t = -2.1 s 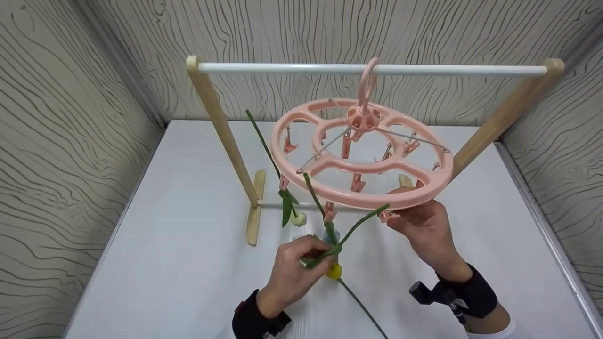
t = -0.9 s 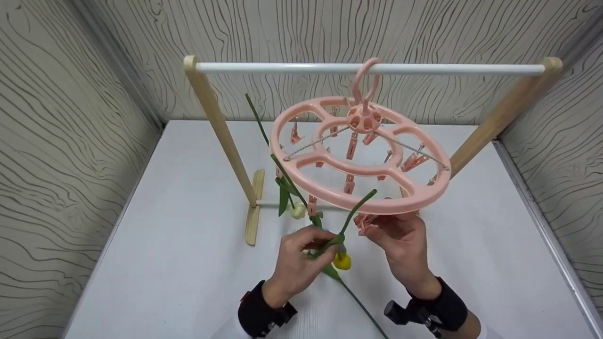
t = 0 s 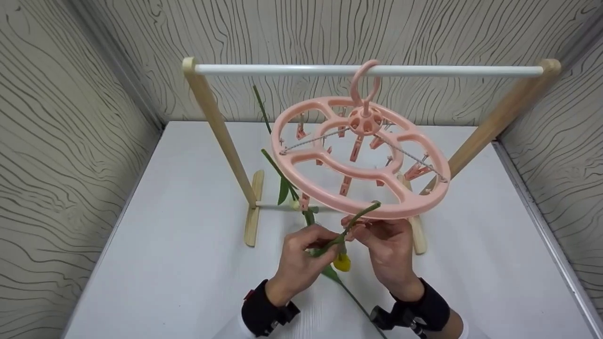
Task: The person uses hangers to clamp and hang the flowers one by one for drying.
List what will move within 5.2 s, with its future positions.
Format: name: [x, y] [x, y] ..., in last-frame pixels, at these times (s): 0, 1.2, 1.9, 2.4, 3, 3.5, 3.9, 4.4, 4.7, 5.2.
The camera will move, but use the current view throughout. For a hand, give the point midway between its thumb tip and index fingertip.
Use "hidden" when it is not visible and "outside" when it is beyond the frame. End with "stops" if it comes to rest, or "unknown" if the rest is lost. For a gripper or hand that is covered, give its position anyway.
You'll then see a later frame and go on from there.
yellow tulip: [341, 237] [331, 237] [319, 235] [311, 235] [308, 234] [314, 235] [320, 235] [327, 235] [334, 234] [366, 228]
white tulip: [343, 284] [343, 284] [343, 284] [343, 284] [341, 283] [344, 283] [345, 285] [347, 286] [351, 282] [356, 279]
left hand: [347, 250] [339, 250] [326, 249] [319, 248] [316, 247] [324, 247] [330, 248] [334, 251] [334, 254] [340, 271]
right hand: [359, 227] [353, 235] [353, 263] [357, 289] [364, 307] [373, 302] [377, 301] [382, 297] [383, 294] [389, 284]

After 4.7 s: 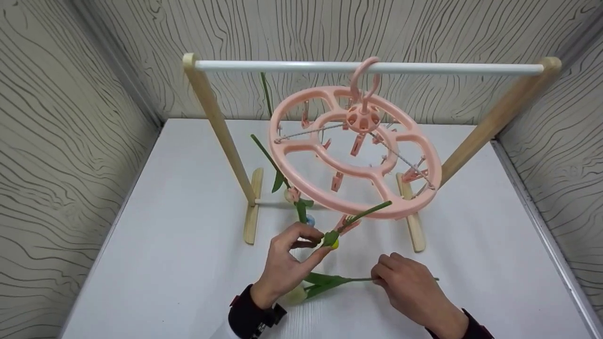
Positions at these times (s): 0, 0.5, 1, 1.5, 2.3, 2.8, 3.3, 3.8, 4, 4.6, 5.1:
yellow tulip: [336, 233] [392, 215] stops
white tulip: [351, 280] [356, 276] [355, 274] [354, 276] [347, 266] [350, 266] [354, 267] [355, 266] [355, 268] [344, 267] [340, 266]
left hand: [333, 252] [340, 269] [347, 286] [352, 296] [348, 283] [353, 282] [357, 286] [360, 284] [359, 285] [350, 283] [347, 281]
right hand: [382, 291] [388, 281] [388, 269] [386, 270] [375, 280] [370, 261] [369, 262] [363, 266] [363, 266] [387, 241] [382, 210]

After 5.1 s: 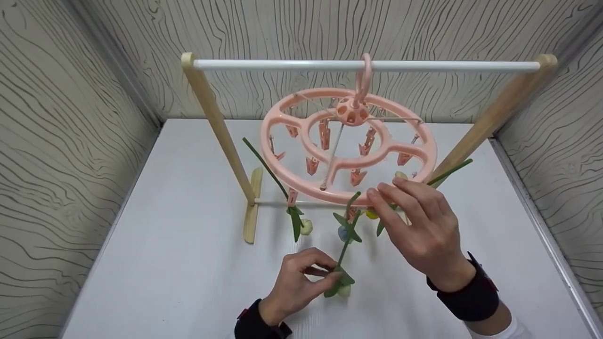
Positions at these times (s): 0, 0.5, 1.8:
right hand: [381, 208] [399, 200] [436, 171]

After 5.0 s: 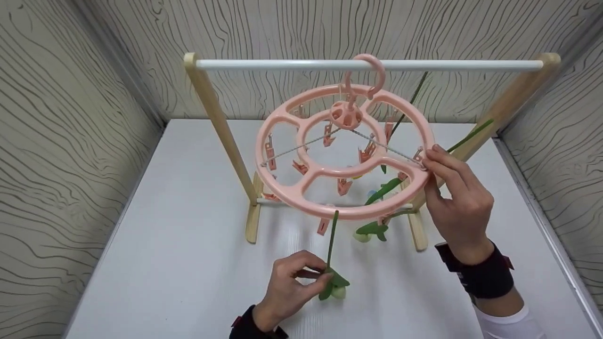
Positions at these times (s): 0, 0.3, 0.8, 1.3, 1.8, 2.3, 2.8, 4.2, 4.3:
white tulip: [329, 264] [328, 264] [326, 264] [326, 264] [326, 263] [326, 264] [326, 264] [317, 261] [316, 261]
right hand: [431, 172] [429, 168] [429, 164] [430, 164] [432, 167] [428, 167] [433, 173] [331, 223] [328, 222]

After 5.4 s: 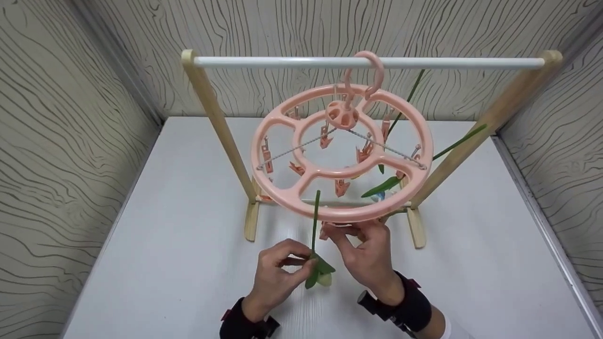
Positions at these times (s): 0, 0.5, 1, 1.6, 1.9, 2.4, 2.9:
white tulip: [314, 250] [316, 243] stops
left hand: [322, 266] [324, 258] [328, 255] stops
right hand: [335, 228] [338, 230] [337, 232] [333, 234] [335, 235] [352, 251] [366, 269]

